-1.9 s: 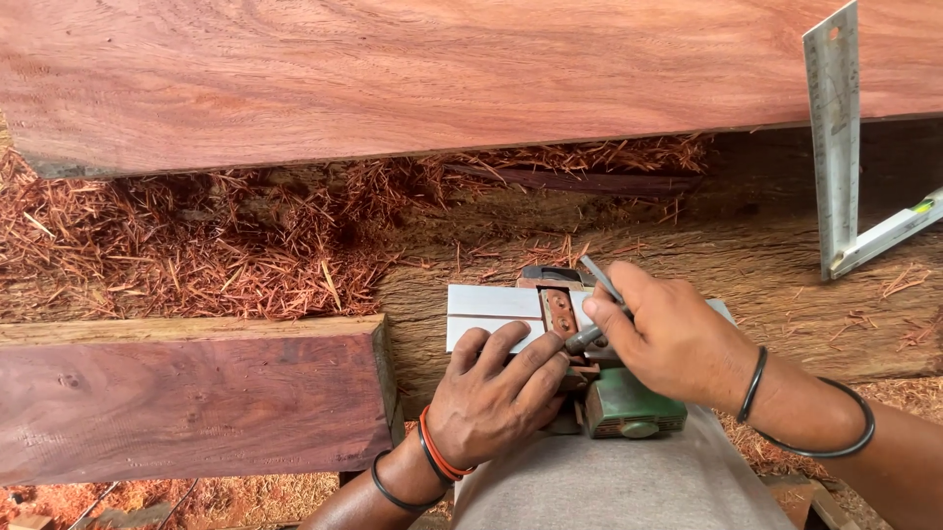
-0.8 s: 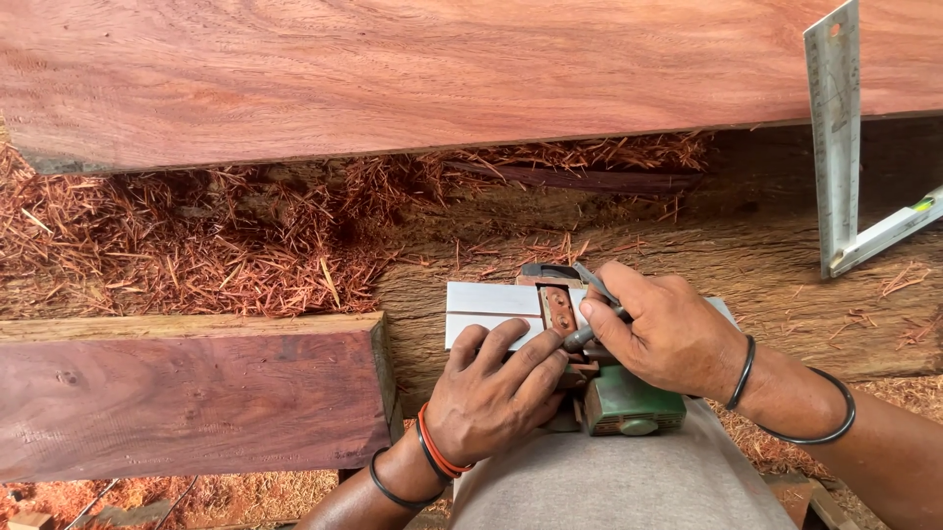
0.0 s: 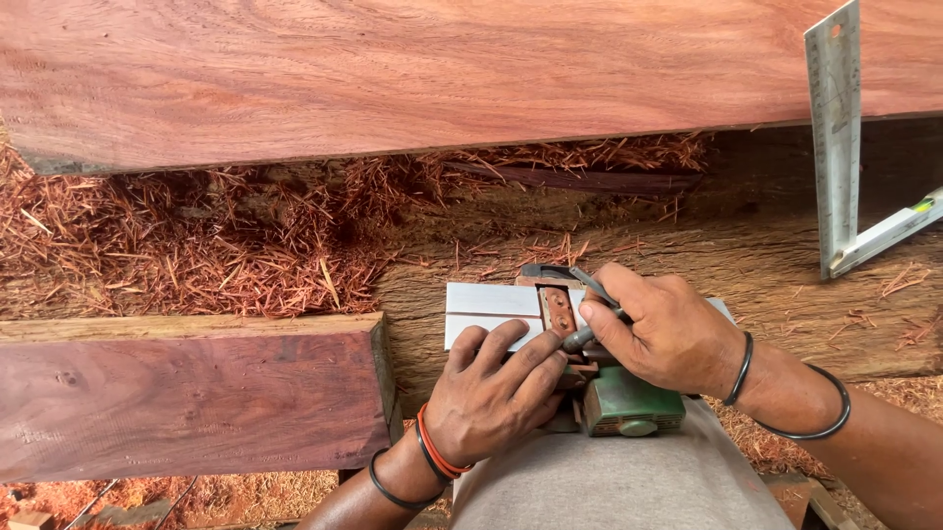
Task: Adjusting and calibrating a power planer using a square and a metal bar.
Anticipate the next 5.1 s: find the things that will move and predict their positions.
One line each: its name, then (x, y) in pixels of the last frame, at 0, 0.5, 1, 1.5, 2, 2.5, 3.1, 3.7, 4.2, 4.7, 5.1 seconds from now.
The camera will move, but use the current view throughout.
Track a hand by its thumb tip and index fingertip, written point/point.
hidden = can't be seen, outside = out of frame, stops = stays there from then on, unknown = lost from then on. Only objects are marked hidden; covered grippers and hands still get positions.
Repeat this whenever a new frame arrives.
metal T-handle socket wrench: (600, 308) (683, 245) (719, 243) (719, 243) hidden hidden hidden hidden hidden hidden hidden
steel try square with spirit level: (837, 184) (837, 184) (853, 153) (832, 229) (633, 284) (592, 295) (592, 289) (597, 287) (603, 288) stops
green electric planer: (601, 365) (609, 359) (632, 366) (625, 372) (608, 370) (598, 356) stops
left hand: (553, 392)/(559, 354) (551, 393)/(561, 355) (568, 401)/(598, 362) (569, 399)/(568, 366) (551, 402)/(550, 368) stops
right hand: (587, 310)/(608, 304) (684, 230)/(697, 239) (839, 210)/(876, 193) (832, 266)/(842, 237) (653, 283)/(666, 245) (633, 273)/(625, 248) (639, 270)/(637, 244) (646, 267)/(644, 243) stops

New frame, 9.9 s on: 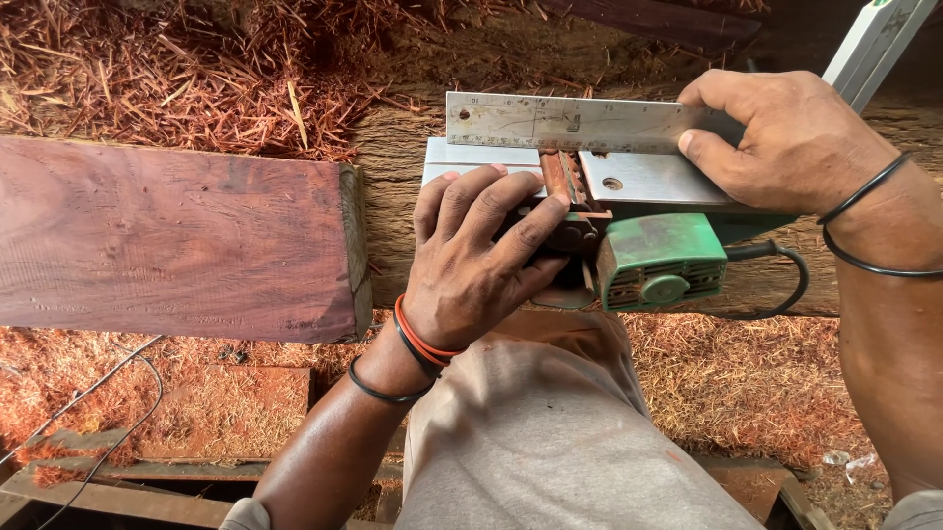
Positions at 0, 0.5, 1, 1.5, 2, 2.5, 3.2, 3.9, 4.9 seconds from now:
right hand: (688, 135)/(687, 109) (689, 136)/(688, 109) (686, 137)/(685, 111) (685, 141)/(686, 120) (687, 143)/(693, 124) (691, 143)/(696, 120) (677, 147)/(656, 104) (660, 147)/(634, 103) (662, 150)/(643, 106)

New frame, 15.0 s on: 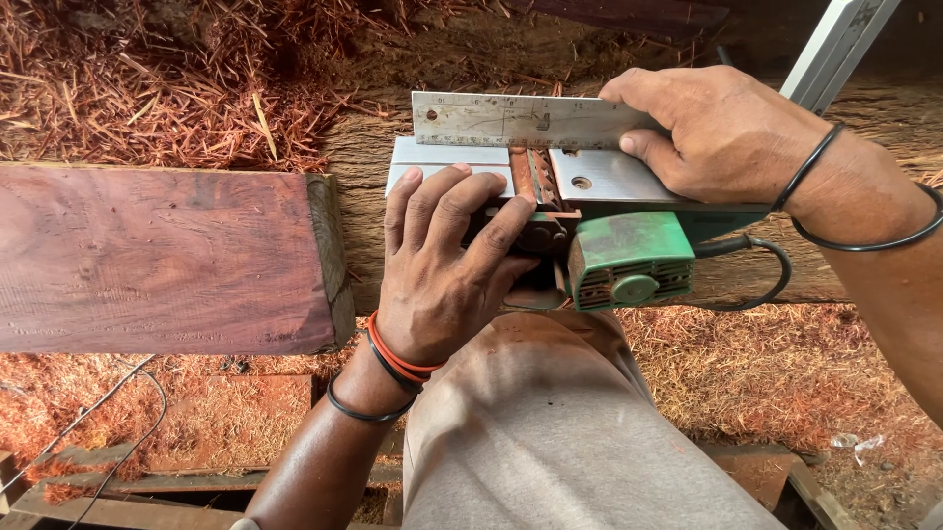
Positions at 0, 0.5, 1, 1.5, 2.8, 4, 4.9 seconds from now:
steel try square with spirit level: (589, 124) (586, 123) (644, 69) (815, 131) (589, 127) (706, 133) (707, 121)
green electric planer: (591, 208) (589, 208) (594, 209) (597, 233) (596, 222) stops
left hand: (527, 261)/(529, 199) (524, 262)/(529, 202) (524, 261)/(524, 199) (530, 285)/(529, 228) (533, 270)/(528, 210) (527, 272)/(521, 219) (528, 275)/(522, 219)
right hand: (622, 139)/(608, 104) (621, 140)/(608, 103) (688, 109)/(668, 58) (822, 174)/(841, 120) (629, 141)/(604, 102) (768, 141)/(715, 101) (767, 140)/(714, 86)

